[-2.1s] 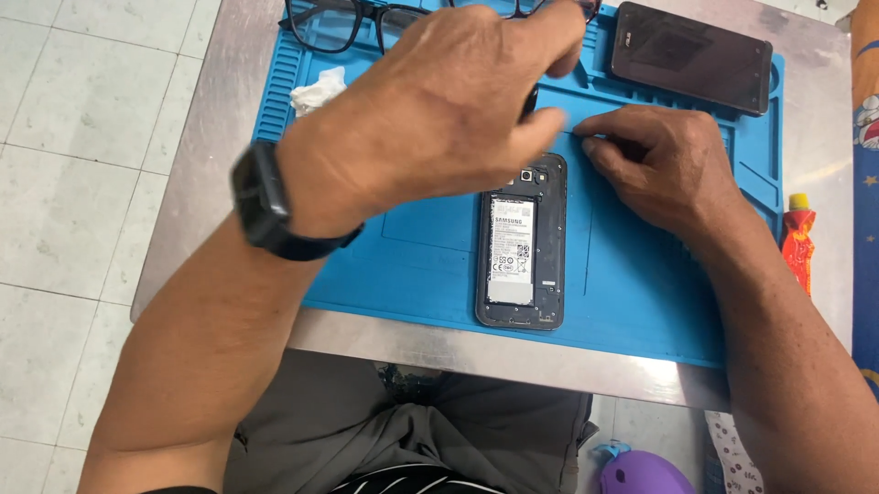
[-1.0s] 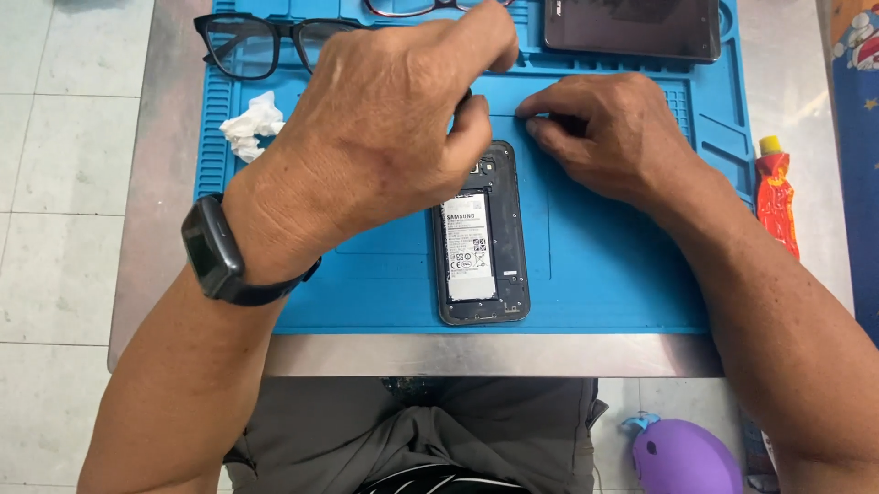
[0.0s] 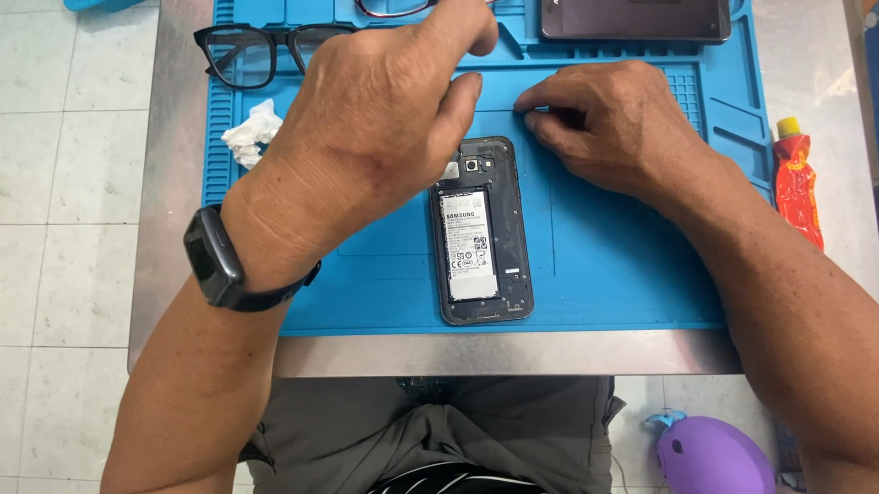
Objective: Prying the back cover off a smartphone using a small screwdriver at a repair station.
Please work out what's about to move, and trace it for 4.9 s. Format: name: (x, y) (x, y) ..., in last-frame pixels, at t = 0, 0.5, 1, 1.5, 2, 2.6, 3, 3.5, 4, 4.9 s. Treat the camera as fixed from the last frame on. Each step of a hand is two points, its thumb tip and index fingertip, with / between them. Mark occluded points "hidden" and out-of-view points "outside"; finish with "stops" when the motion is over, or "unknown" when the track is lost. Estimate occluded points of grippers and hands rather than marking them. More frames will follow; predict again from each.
small black screwdriver: (453, 95) (454, 94) (451, 101) (451, 104) (429, 101) (398, 96) (375, 93) (394, 128) (405, 137) (390, 130)
left hand: (469, 75)/(473, 43) (504, 86)/(482, 43) (467, 100)/(491, 48) (486, 97)/(475, 57) (475, 77)/(477, 44) (452, 98)/(502, 61) (396, 94)/(421, 28) (408, 128)/(430, 73) (411, 150)/(448, 92) (441, 96)/(412, 110)

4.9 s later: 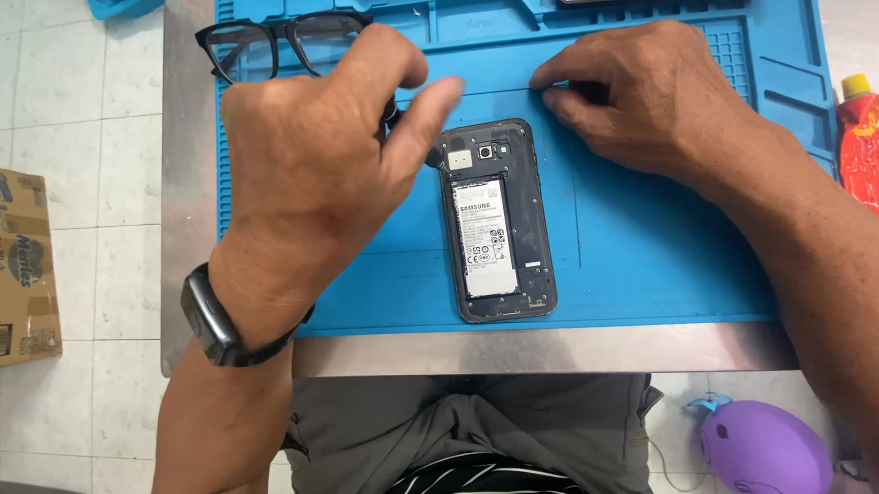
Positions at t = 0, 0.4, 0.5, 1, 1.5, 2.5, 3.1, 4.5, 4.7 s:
small black screwdriver: (393, 118) (400, 112) (414, 125) (408, 128) (412, 131) (422, 135) (397, 126) (409, 138) (392, 136)
left hand: (446, 77)/(414, 95) (449, 101)/(437, 65) (420, 121)/(447, 83) (419, 133)/(420, 109) (444, 127)/(452, 80) (426, 135)/(463, 83) (475, 169)/(394, 51) (451, 116)/(450, 65) (442, 100)/(436, 86)

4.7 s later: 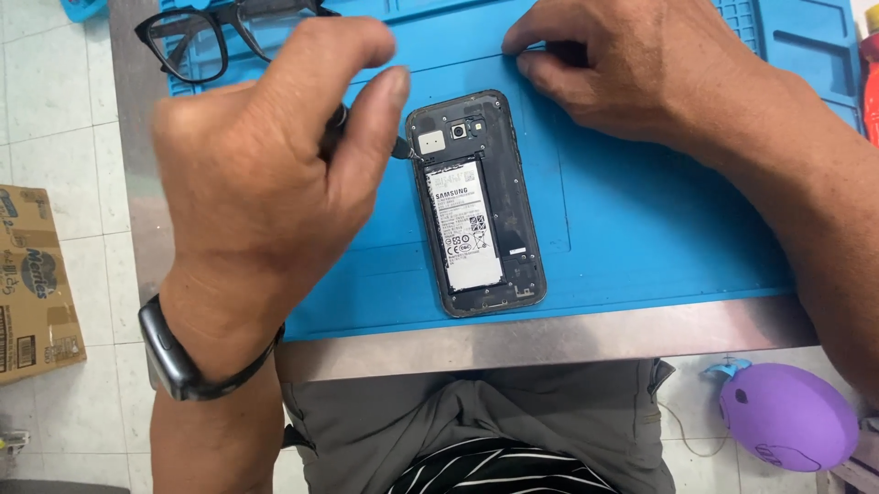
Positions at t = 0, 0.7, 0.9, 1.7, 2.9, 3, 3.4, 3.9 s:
small black screwdriver: (339, 123) (357, 108) (353, 105) (338, 114) (352, 108) (346, 104) (352, 109) (346, 118)
left hand: (392, 75)/(382, 61) (412, 79)/(378, 7) (362, 84)/(393, 34) (402, 70)/(336, 112) (408, 80)/(382, 39) (395, 73)/(376, 35) (400, 87)/(384, 75) (411, 69)/(351, 116)

